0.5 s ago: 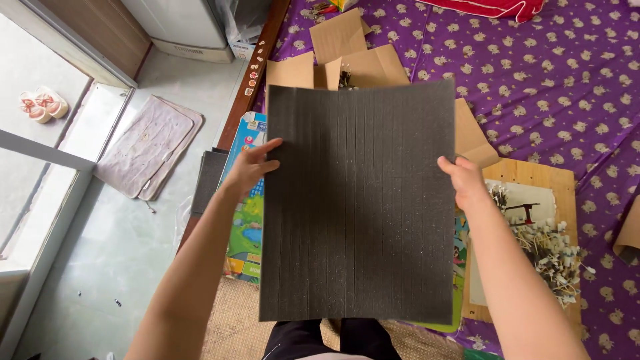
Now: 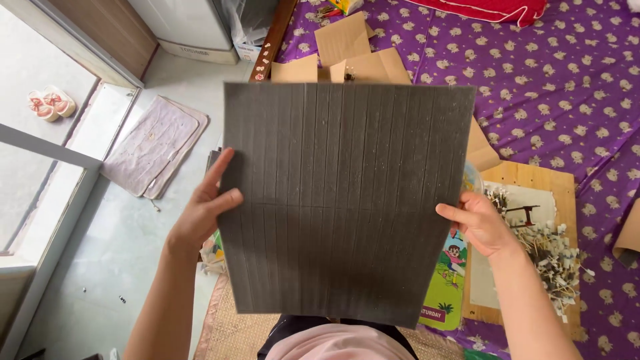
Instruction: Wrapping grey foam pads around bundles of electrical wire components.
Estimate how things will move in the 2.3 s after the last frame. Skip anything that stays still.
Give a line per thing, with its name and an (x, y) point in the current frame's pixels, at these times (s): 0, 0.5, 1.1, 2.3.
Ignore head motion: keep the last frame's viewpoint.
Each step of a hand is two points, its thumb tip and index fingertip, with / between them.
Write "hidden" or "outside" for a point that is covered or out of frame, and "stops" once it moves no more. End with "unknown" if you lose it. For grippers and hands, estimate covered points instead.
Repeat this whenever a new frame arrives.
dark grey foam sheet: (338, 204) (339, 245) (223, 194) (296, 201)
left hand: (238, 196)/(231, 155) (237, 237)/(236, 213) (146, 182)/(148, 166) (239, 214)/(227, 198)
right hand: (447, 204)/(438, 195) (436, 232)/(449, 195) (453, 179)/(460, 162) (316, 231)/(314, 204)

